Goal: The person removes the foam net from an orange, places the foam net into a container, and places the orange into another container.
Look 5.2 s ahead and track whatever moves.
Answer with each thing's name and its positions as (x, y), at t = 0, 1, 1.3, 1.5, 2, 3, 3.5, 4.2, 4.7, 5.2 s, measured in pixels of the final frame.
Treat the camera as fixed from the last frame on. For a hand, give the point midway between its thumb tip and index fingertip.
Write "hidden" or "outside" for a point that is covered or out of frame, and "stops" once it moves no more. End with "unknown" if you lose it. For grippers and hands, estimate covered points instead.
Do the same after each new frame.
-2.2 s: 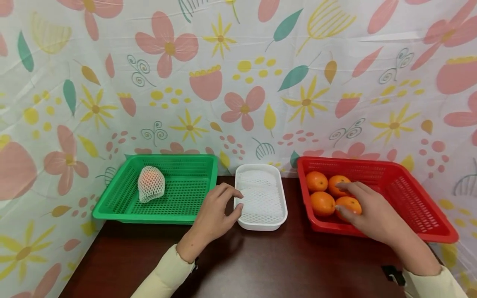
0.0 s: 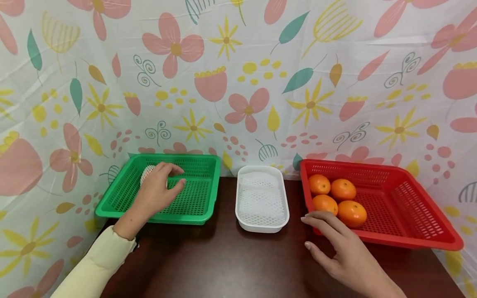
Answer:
white foam net: (149, 177) (149, 177) (149, 177) (149, 177) (149, 177) (159, 183) (164, 185) (162, 188) (162, 187) (160, 182)
left hand: (191, 178) (177, 167) (174, 165) (173, 164) (169, 170) unknown
right hand: (310, 234) (301, 243) (297, 246) (294, 248) (294, 250) (291, 251) stops

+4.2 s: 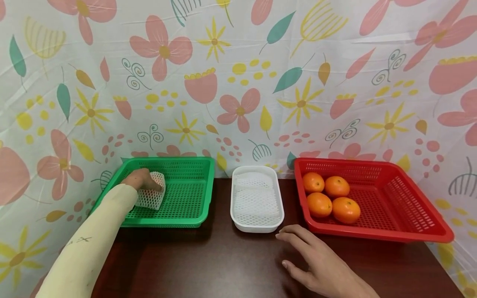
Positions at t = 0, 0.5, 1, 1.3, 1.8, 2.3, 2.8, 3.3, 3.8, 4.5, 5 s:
orange: (153, 183) (153, 182) (153, 177) (152, 174) (154, 172) (156, 170) (168, 172) (185, 181) (204, 196) (226, 220) (244, 236)
white foam net: (151, 191) (151, 190) (149, 185) (148, 183) (151, 181) (154, 177) (167, 177) (185, 184) (203, 197) (223, 221) (241, 237)
left hand: (162, 185) (161, 182) (159, 176) (159, 173) (160, 170) (166, 169) (178, 171) (194, 180) (215, 196) (237, 221) (254, 237)

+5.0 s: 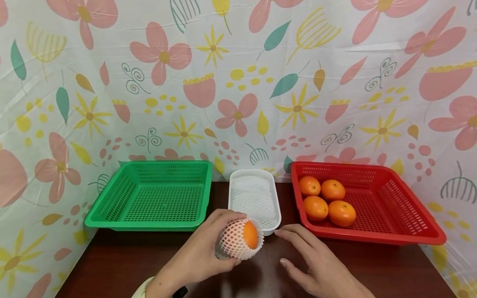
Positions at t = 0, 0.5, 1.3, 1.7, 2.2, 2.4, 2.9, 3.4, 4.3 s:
orange: (241, 238) (249, 247) (251, 248) (254, 250) (258, 251) (259, 250) (263, 249) (268, 244) (303, 230)
white foam net: (238, 238) (247, 248) (249, 250) (249, 252) (249, 252) (246, 250) (243, 246) (237, 241) (234, 215)
left hand: (251, 239) (259, 249) (260, 248) (263, 250) (258, 247) (256, 245) (246, 244) (237, 238) (235, 214)
right hand: (283, 248) (273, 243) (266, 251) (266, 254) (268, 254) (269, 253) (270, 251) (275, 246) (309, 232)

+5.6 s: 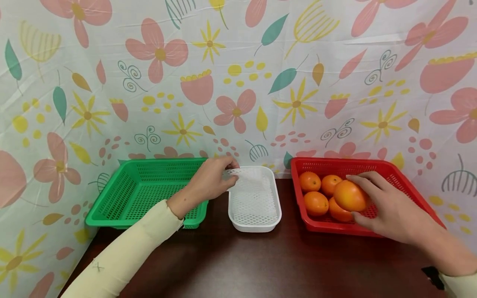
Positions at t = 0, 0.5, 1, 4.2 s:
orange: (351, 195) (359, 185) (362, 180) hidden
left hand: (246, 174) (251, 163) (253, 159) (251, 165)
right hand: (356, 198) (366, 188) (367, 181) unknown

